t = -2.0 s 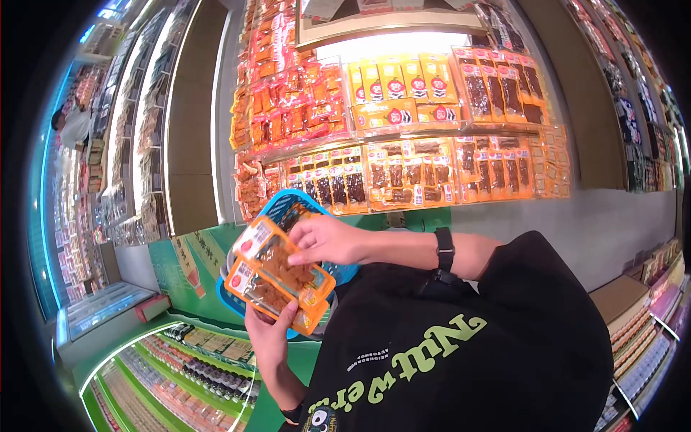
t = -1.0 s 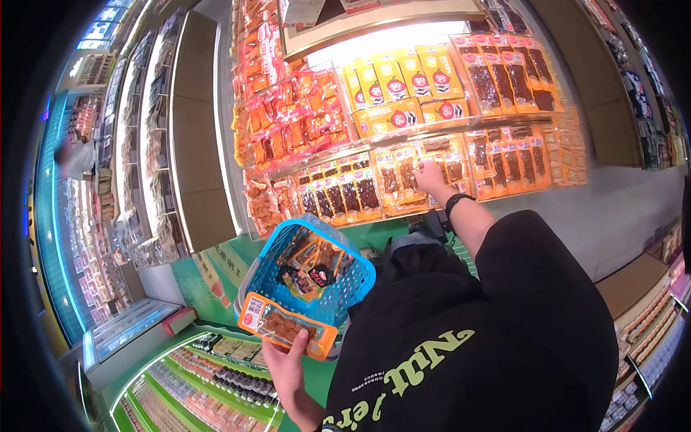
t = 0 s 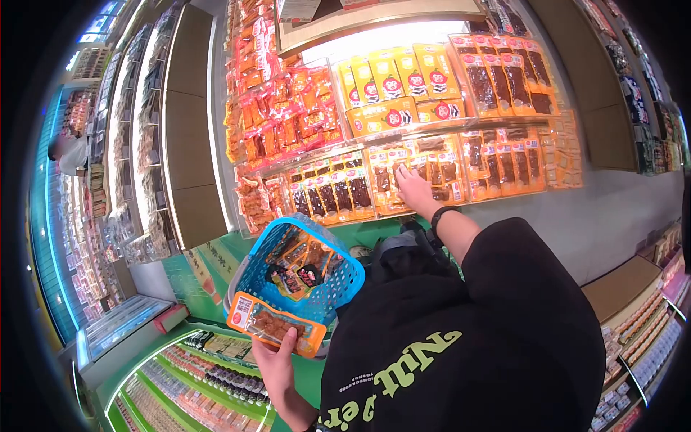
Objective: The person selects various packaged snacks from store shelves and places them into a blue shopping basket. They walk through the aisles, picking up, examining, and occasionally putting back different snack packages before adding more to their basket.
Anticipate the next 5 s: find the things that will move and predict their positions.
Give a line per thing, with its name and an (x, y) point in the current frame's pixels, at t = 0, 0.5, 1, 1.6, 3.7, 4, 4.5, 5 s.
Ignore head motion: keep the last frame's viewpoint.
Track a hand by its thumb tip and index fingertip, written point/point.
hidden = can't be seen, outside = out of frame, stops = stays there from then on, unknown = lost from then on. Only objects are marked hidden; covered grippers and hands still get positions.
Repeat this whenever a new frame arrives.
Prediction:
blue shopping basket: (299, 275) (277, 288) (289, 281) (302, 285) hidden (298, 281) (299, 283) (294, 286)
orange snack packet: (276, 325) (276, 320) (297, 287) (420, 175) (416, 171) (414, 168) (416, 170) (417, 173)
black and gold snack pouch: (307, 279) (287, 286) (298, 286) (311, 286) hidden (308, 277) stops
left hand: (292, 330)/(272, 318) (293, 326)/(272, 309) (304, 321)/(282, 315) (294, 323)/(280, 321) unknown
right hand: (401, 194)/(399, 171) (355, 196)/(360, 194) (315, 286)/(317, 285) (428, 173)/(427, 172) (411, 202)/(409, 176) (395, 191)/(396, 165) (397, 195)/(397, 168) (387, 187)/(386, 175)

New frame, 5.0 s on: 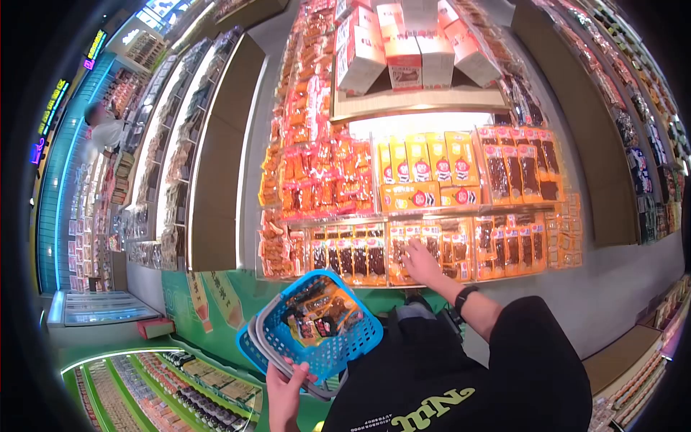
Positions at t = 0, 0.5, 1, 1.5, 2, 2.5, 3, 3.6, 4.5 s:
blue shopping basket: (311, 328) (331, 357) (338, 395) (358, 385) (372, 367) (402, 337) (414, 339) (414, 349) (392, 358)
orange snack packet: hidden (354, 346) (366, 386) (377, 320) (431, 342) (448, 338) (449, 250) stops
orange snack packet: hidden hidden hidden hidden hidden hidden (425, 311) (422, 317) (399, 326)
black and gold snack pouch: (302, 327) hidden hidden hidden hidden (390, 328) (403, 335) (402, 342) (376, 358)
black and gold snack pouch: (323, 327) (340, 367) (348, 395) hidden hidden hidden (426, 345) (425, 351) (402, 366)
left hand: (304, 365)/(290, 361) (319, 368)/(322, 364) (316, 404)/(354, 393) (354, 393)/(364, 380) (386, 374)/(372, 360) (404, 348)/(388, 344) (383, 369)/(386, 374) (379, 390)/(383, 391) (373, 375)/(380, 373)

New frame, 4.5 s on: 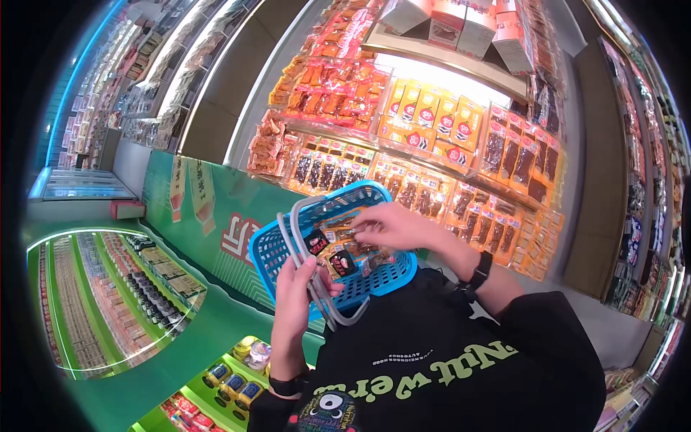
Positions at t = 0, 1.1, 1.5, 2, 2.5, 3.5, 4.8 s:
blue shopping basket: (333, 251) (294, 237) (307, 231) (323, 227) (327, 231) (324, 236) (267, 254)
orange snack packet: (351, 231) (395, 220) (441, 215) (439, 202) stops
orange snack packet: hidden (319, 237) (336, 229) (353, 220) (359, 217) (353, 223) (298, 231)
orange snack packet: hidden (314, 217) (334, 208) (350, 199) (354, 197) (347, 202) (291, 231)
black and gold snack pouch: (317, 244) (281, 232) (296, 224) (313, 217) (318, 214) (314, 222) (257, 254)
black and gold snack pouch: (339, 262) (293, 254) (308, 246) (327, 241) (332, 236) (330, 242) (272, 272)
left hand: (309, 258)/(316, 264) (262, 232)/(274, 235) (267, 231)/(273, 235) (286, 232)/(289, 237) (283, 243)/(288, 249) (277, 251)/(281, 253) (241, 260)/(250, 258)
right hand: (366, 236)/(362, 226) (402, 238)/(404, 229) (441, 221)/(444, 218) (439, 214)/(443, 211) (422, 219)/(429, 202) (415, 223)/(423, 197) (310, 248)/(311, 240)

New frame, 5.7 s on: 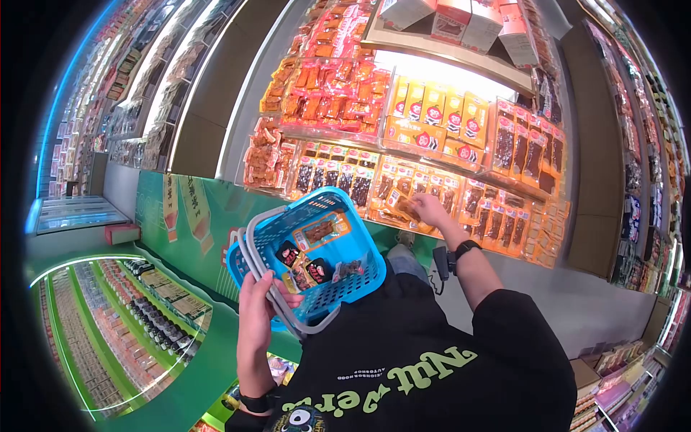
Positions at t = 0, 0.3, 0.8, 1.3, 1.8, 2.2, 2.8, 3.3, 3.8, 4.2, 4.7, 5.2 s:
blue shopping basket: (308, 257) (310, 253) (324, 245) (327, 244) (314, 258) (305, 269) (295, 273) (289, 273) (293, 276) (289, 281) (318, 271) (341, 259)
orange snack packet: (399, 205) (393, 211) (427, 199) (435, 202) (424, 200) (396, 208) (394, 209) (390, 215) stops
orange snack packet: (322, 230) (324, 218) (337, 216) (344, 210) (329, 228) (322, 238) (311, 242) (307, 249) (309, 250) (310, 250) (423, 201) (431, 220)
black and gold snack pouch: (290, 257) (294, 245) (308, 242) (313, 233) (301, 253) (295, 261) (286, 262) (284, 271) (278, 274) (276, 283) (301, 273) hidden
black and gold snack pouch: (314, 273) (317, 261) (332, 257) (332, 252) (321, 270) (314, 277) (304, 278) (301, 284) (297, 293) (297, 300) (320, 292) (344, 277)
left hand: (264, 272)/(273, 275) (265, 278)/(272, 281) (274, 264)/(284, 268) (273, 262)/(283, 265) (260, 280)/(270, 280) (253, 287)/(262, 287) (242, 294)/(250, 294) (238, 292)/(245, 293) (256, 279)/(267, 278) (258, 287)/(270, 285) (268, 267)/(284, 268) (279, 259)/(300, 268)
right hand: (411, 204)/(413, 201) (398, 207)/(400, 205) (435, 205)/(438, 193) (439, 209)/(444, 208) (429, 210)/(430, 209) (399, 215)/(397, 217) (397, 213)/(402, 198) (396, 204)/(405, 201) (301, 248)/(301, 241) (318, 251)/(317, 243) (441, 198)/(439, 192) (438, 222)/(434, 225)

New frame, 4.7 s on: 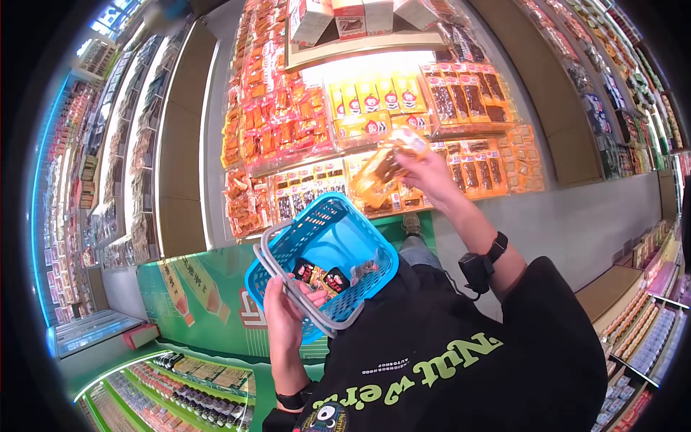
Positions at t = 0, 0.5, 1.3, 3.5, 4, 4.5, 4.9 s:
blue shopping basket: (322, 265) (338, 245) (331, 247) hidden hidden (319, 278) (305, 260)
orange snack packet: (387, 167) (412, 197) (407, 199) hidden hidden hidden hidden
black and gold snack pouch: (308, 272) hidden hidden hidden hidden (290, 290) (280, 283)
black and gold snack pouch: (331, 283) (347, 260) (343, 257) hidden hidden (307, 314) hidden
left hand: (275, 276)/(291, 275) (282, 264)/(305, 268) (276, 280)/(297, 281) unknown
right hand: (400, 157)/(397, 155) (419, 195)/(417, 200) (408, 194)/(404, 187) unknown

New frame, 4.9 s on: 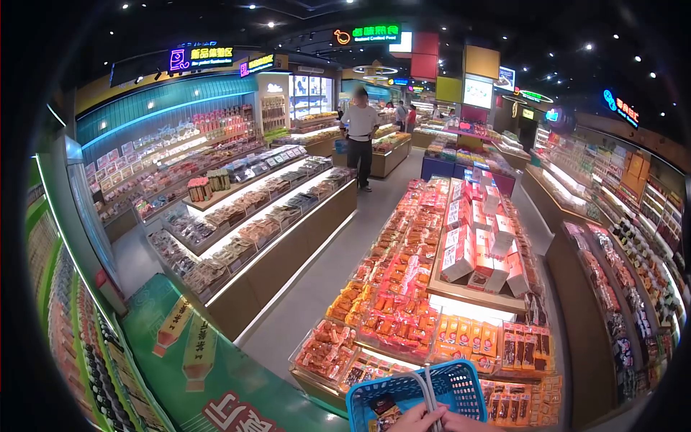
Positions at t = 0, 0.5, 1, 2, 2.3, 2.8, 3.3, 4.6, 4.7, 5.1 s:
blue shopping basket: (416, 402) (440, 407) (499, 423) outside hidden (648, 370) (646, 355) (630, 296) (625, 290) (613, 288)
black and gold snack pouch: (384, 408) hidden hidden outside (614, 427) hidden (649, 350) (636, 292) (632, 286) (628, 283)
black and gold snack pouch: hidden hidden hidden outside (615, 426) hidden (649, 364) (637, 306) (632, 297) (626, 287)
left hand: (442, 410)/(442, 414) outside/(490, 427) outside outside unknown
right hand: (440, 427)/(429, 424) (416, 417)/(409, 416) outside outside unknown

